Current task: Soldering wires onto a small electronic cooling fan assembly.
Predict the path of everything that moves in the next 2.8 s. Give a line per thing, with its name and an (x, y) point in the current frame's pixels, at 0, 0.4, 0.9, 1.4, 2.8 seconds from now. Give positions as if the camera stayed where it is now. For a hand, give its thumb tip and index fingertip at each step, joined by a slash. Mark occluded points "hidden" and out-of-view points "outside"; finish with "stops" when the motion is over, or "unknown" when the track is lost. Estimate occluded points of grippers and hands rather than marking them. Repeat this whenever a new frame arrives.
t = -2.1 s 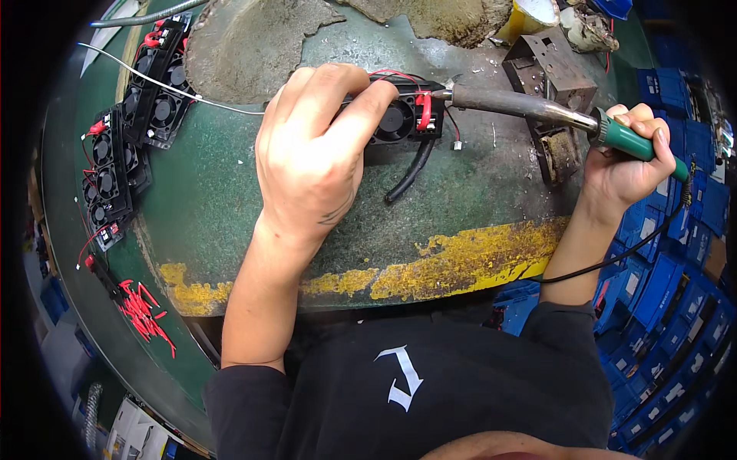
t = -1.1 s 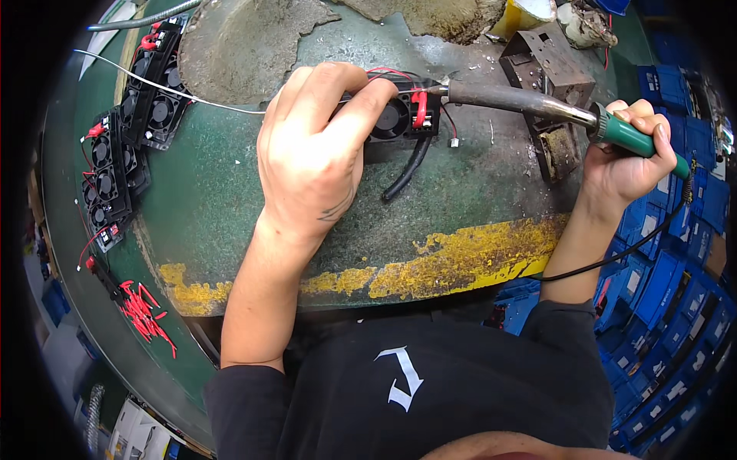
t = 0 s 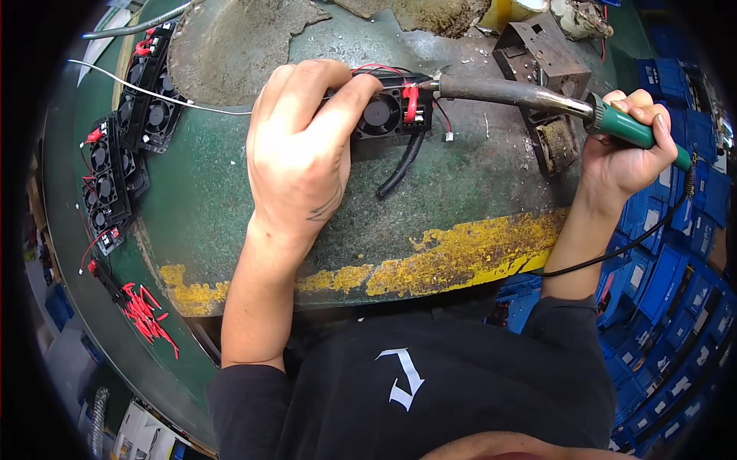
green-handled soldering iron: (562, 102) (563, 99) (559, 98) (558, 98) (547, 90)
silver solder wire: (217, 110) (216, 117) (213, 124) (217, 130) (156, 143)
left hand: (351, 106)/(369, 81) (352, 110)/(369, 84) (355, 110)/(369, 81) (371, 114)/(375, 85) (367, 109)/(378, 88)
right hand: (663, 122)/(638, 120) (662, 119)/(637, 115) (657, 116)/(634, 115) (655, 115)/(633, 113) (655, 108)/(636, 109)

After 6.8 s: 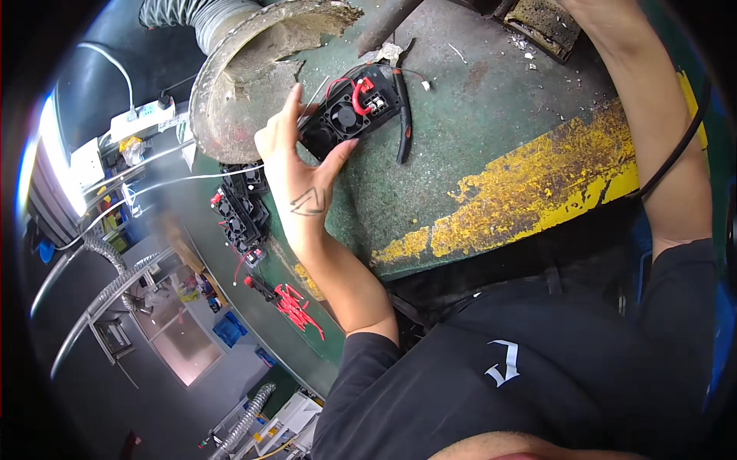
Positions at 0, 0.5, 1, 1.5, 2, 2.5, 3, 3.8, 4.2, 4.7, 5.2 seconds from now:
silver solder wire: (196, 177) (209, 213) (207, 257) (195, 250) (225, 262) (221, 302) (221, 280) (221, 295) (218, 209) (223, 222) (221, 169)
black dual-fan assembly with red wires: (346, 116) (331, 173) (286, 236) (225, 198) (218, 200) stops
black dual-fan assembly with red wires: (264, 290) (264, 290) (264, 290) (264, 290) (264, 290) (264, 290) (261, 281) (259, 306) (308, 199) (326, 270) (355, 122)
left hand: (355, 143)/(290, 82) (340, 197)/(289, 170) (308, 250)/(261, 247) (227, 197)/(205, 213) (272, 227)/(272, 239) (256, 279)/(256, 290) (265, 276)/(269, 279) (248, 296)/(255, 288) (289, 186)/(303, 178) (314, 241)/(317, 240) (333, 112)/(339, 111)

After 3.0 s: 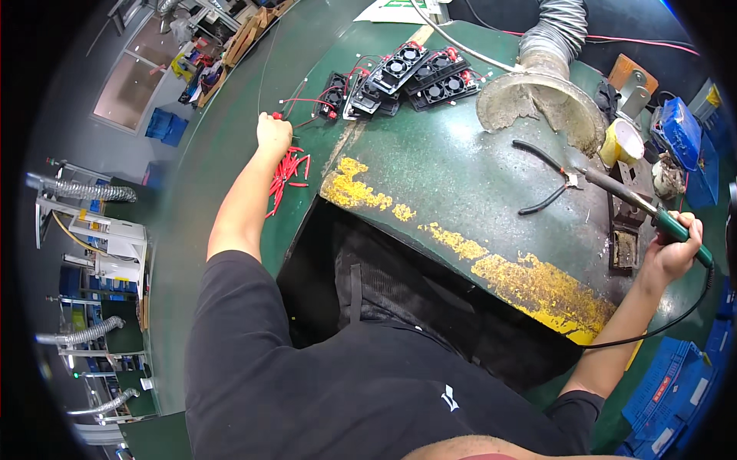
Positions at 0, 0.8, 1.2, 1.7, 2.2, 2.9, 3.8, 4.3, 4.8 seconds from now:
green-handled soldering iron: (643, 205) (643, 205) (655, 203) (658, 205) (655, 204) (648, 206) (651, 206) (662, 206) (662, 203)
silver solder wire: (260, 86) (303, 90) (434, 77) (437, 87) (454, 71) (458, 73) (452, 78) (473, 89) (463, 87)
black dual-fan assembly with red wires: (281, 129) (329, 137) (487, 161) (449, 196) (523, 171) (529, 163) (526, 167) (539, 169) (529, 166)
left hand: (282, 131)/(279, 136) (317, 121)/(321, 125) (482, 141)/(474, 146) (454, 175)/(437, 175) (521, 153)/(512, 153) (518, 145)/(516, 133) (519, 138)/(520, 129) (541, 191)/(565, 164) (517, 182)/(544, 153)
right hand: (693, 223)/(684, 224) (691, 227)/(684, 226) (699, 225)/(689, 218) (701, 229)/(692, 217) (705, 231)/(693, 229) (702, 226)/(691, 226) (700, 230)/(691, 223) (703, 237)/(696, 227) (704, 234)/(695, 224)

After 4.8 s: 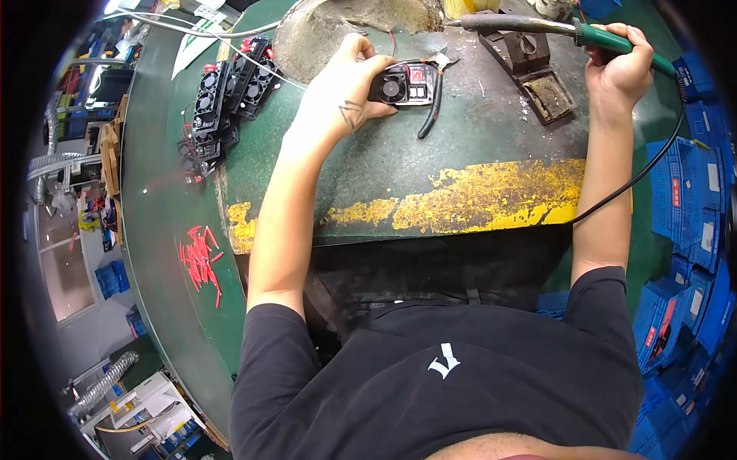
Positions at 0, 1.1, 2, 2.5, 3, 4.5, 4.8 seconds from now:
green-handled soldering iron: (561, 26) (561, 29) (536, 52) (528, 56) (529, 56) (515, 56) (512, 56)
silver solder wire: (267, 69) (273, 71) (270, 74) (273, 98) (282, 98) stops
left hand: (386, 108)/(392, 61) (398, 114)/(379, 68) (358, 80)/(378, 58) (389, 89)/(381, 85) (388, 97)/(394, 84) (387, 101)/(384, 107) (386, 102)/(384, 108)
right hand: (631, 34)/(614, 28) (631, 33)/(614, 28) (610, 29)/(593, 33) (602, 25)/(578, 30) (604, 30)/(587, 36) (589, 20)/(581, 33) (586, 20)/(577, 33)

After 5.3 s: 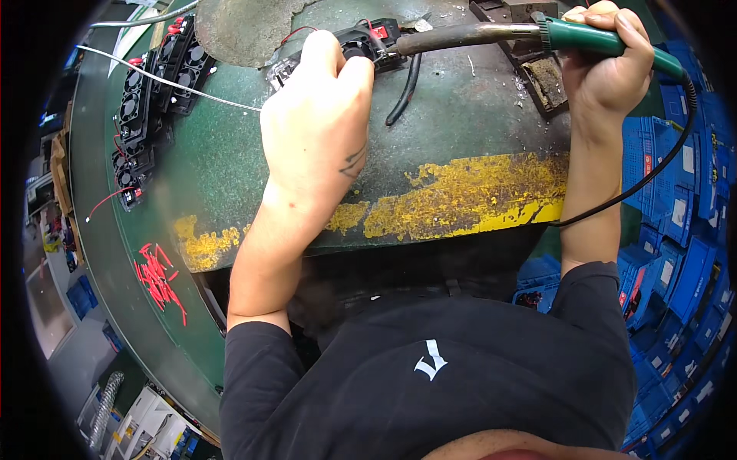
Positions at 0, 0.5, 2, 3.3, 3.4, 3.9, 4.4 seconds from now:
silver solder wire: (217, 99) (212, 92) (222, 74) (226, 72) stops
left hand: (350, 83)/(350, 91) (348, 66)/(353, 51) (348, 79)/(354, 62) stops
right hand: (627, 18)/(615, 29) (634, 21)/(623, 30) (622, 18)/(602, 22) (623, 19)/(602, 23) (624, 20)/(604, 24) (621, 19)/(600, 24) (621, 19)/(598, 22)

